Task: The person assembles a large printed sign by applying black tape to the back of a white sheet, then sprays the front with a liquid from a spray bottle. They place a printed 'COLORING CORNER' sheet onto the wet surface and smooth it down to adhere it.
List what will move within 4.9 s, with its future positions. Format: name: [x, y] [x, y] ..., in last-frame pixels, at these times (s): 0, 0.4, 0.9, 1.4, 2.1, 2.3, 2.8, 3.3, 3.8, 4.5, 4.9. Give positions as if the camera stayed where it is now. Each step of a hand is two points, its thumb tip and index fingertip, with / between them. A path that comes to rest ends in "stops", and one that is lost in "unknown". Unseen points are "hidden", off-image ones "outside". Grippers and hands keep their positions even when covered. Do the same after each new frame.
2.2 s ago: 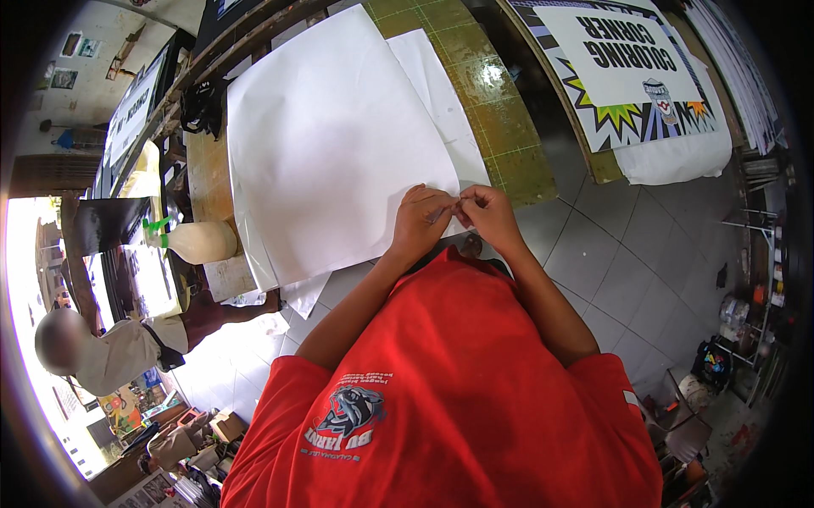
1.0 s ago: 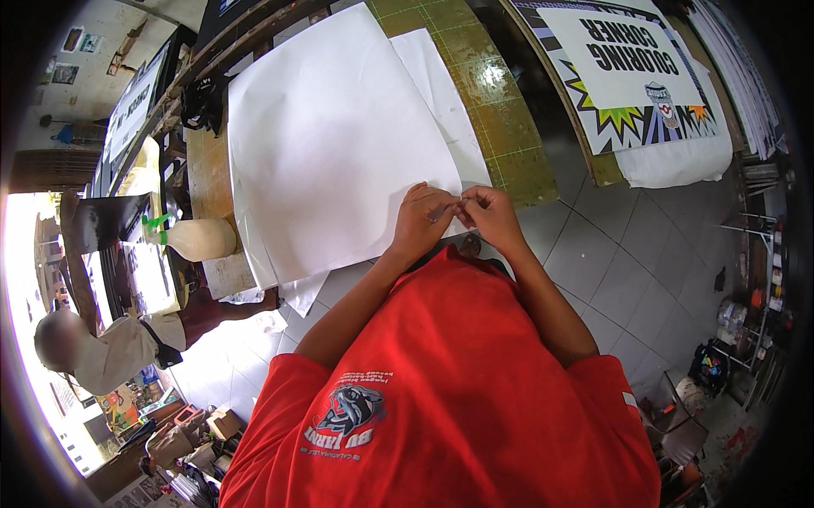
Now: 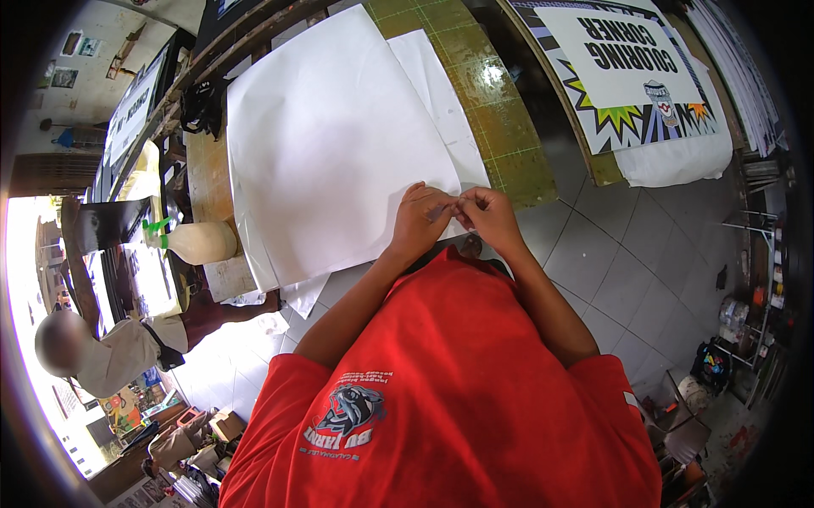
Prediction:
large white glossy cover sheet: [333, 152] [333, 151] [333, 151] [333, 150] [333, 145] [334, 147] [334, 147] [331, 136] [332, 125] [320, 135] [339, 140]
left hand: [448, 208]/[452, 203] [448, 208]/[454, 203] [452, 200]/[449, 198] [446, 194]/[445, 193] [453, 184]/[447, 185] [455, 186]/[450, 185] [447, 186]/[442, 186] [400, 145]/[390, 148] [370, 122]/[360, 125] [377, 170]/[370, 162] [399, 272]/[385, 242]
right hand: [460, 201]/[456, 209] [460, 202]/[457, 209] [458, 201]/[456, 207] [463, 202]/[460, 204] [473, 217]/[467, 201] [473, 221]/[469, 207] [471, 236]/[468, 204] [475, 239]/[468, 205] [482, 230]/[476, 202] [400, 140]/[402, 127] [420, 129]/[425, 129]

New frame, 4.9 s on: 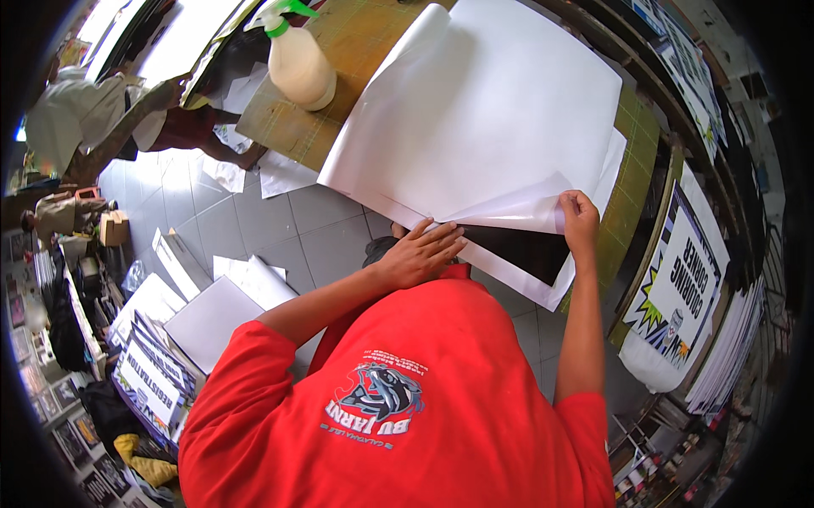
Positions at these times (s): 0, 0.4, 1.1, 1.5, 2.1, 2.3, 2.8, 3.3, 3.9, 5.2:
large white glossy cover sheet: [499, 127] [485, 122] [480, 125] [476, 121] [485, 133] [485, 132] [484, 123] [477, 120] stops
left hand: [442, 269]/[462, 241] [453, 277]/[465, 239] [463, 265]/[465, 232] [463, 271]/[473, 235] [462, 264]/[466, 231] [437, 238]/[425, 210] [387, 183]/[343, 160] [400, 199]/[338, 150] [408, 201]/[344, 149] [392, 186]/[333, 155]
right hand: [563, 195]/[561, 197] [571, 195]/[568, 196] [457, 224]/[458, 212] [449, 214]/[454, 207] [448, 200]/[449, 193] [435, 202]/[440, 195] [431, 192]/[434, 189] [425, 192]/[428, 188] [417, 191]/[428, 187] [405, 188]/[412, 180]

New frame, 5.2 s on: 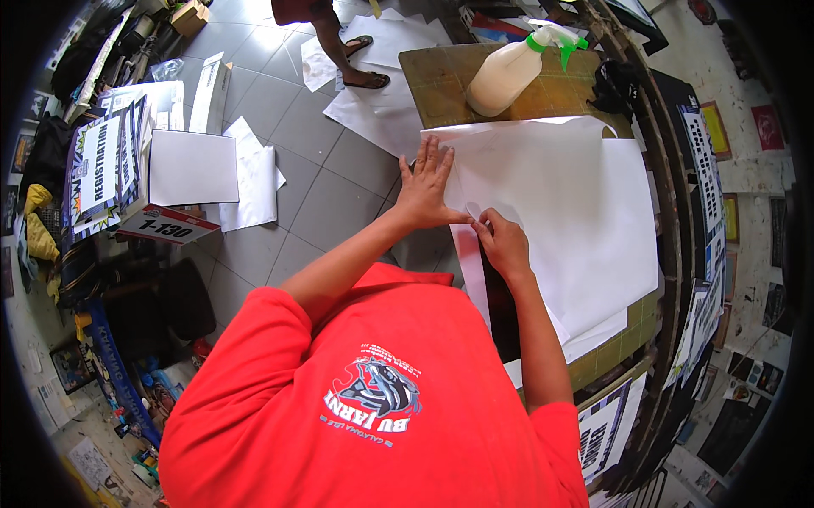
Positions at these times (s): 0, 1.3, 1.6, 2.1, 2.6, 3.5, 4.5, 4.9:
left hand: [466, 214]/[449, 151] [473, 234]/[466, 198] [468, 250]/[471, 215] [466, 257]/[472, 216] [468, 229]/[469, 207] [469, 226]/[468, 189] [463, 198]/[466, 179] [458, 183]/[454, 153]
right hand: [475, 225]/[483, 224] [477, 216]/[485, 219] [482, 213]/[491, 216] [491, 208]/[499, 211] [498, 212]/[493, 197] [478, 185]/[479, 181] [478, 179]/[486, 179] [474, 177]/[479, 174]

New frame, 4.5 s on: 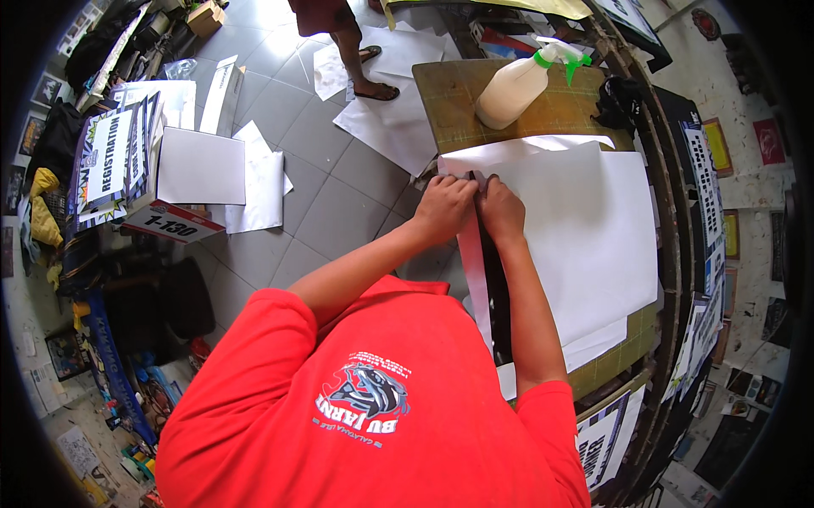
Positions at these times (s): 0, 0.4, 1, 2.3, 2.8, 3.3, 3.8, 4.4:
left hand: [469, 207]/[472, 189] [465, 193]/[462, 164] [471, 198]/[461, 160] [472, 199]/[460, 160] [473, 199]/[459, 158] [484, 199]/[468, 157] [502, 216]/[486, 163] [496, 233]/[480, 164]
right hand: [483, 189]/[491, 189] [480, 188]/[484, 184] [478, 181]/[484, 175] [490, 174]/[492, 176] [517, 172]/[519, 176] [520, 175]/[526, 178] [513, 174]/[520, 178] [523, 176]/[530, 177]

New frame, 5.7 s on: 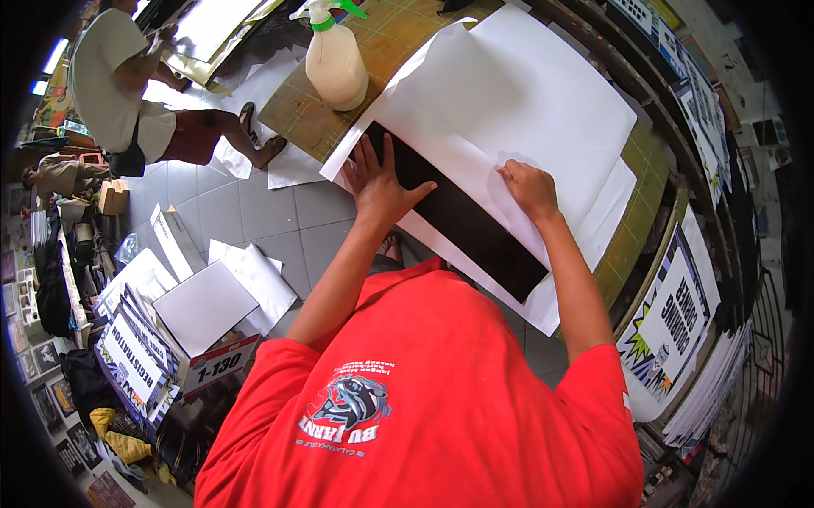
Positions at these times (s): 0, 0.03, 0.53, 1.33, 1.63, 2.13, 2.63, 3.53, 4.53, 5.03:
large white glossy cover sheet: [515, 127] [515, 127] [518, 126] [528, 127] [521, 124] [531, 132] [528, 115] [527, 124] [514, 117] [514, 108]
left hand: [429, 187]/[382, 135] [429, 187]/[382, 135] [407, 170]/[377, 135] [429, 161]/[425, 125] [417, 156]/[428, 128] [399, 144]/[417, 119] [393, 137]/[410, 117] [390, 139]/[407, 121] [404, 144]/[416, 123] [394, 135]/[411, 119]
right hand: [499, 170]/[513, 176] [499, 169]/[513, 176] [504, 164]/[513, 161] [548, 156]/[549, 155] [514, 232]/[534, 212] [519, 233]/[546, 212] [537, 232]/[555, 217] [559, 259]/[590, 276] [575, 272]/[596, 279] [582, 268]/[599, 270]

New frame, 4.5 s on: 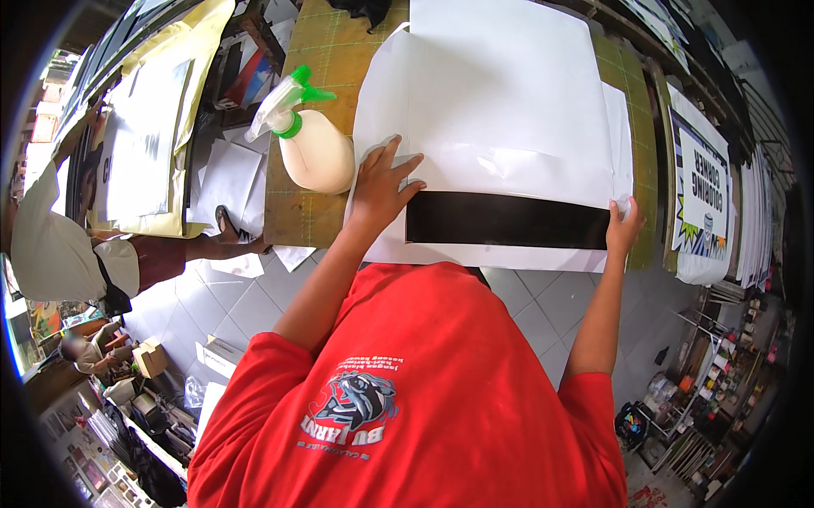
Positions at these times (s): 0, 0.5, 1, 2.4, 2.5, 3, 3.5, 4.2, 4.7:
left hand: [420, 184]/[418, 158] [406, 182]/[415, 158] [424, 218]/[424, 181] [468, 221]/[475, 191] [462, 217]/[469, 190] [414, 213]/[417, 186] [404, 212]/[401, 184] [400, 206]/[383, 181] [247, 106]/[252, 100]
right hand: [611, 202]/[630, 197] [619, 200]/[633, 194] [508, 219]/[521, 194] [590, 217]/[603, 210] [591, 217]/[603, 210] [591, 219]/[603, 210] [593, 218]/[597, 208] [594, 217]/[607, 204] [566, 272]/[582, 245]

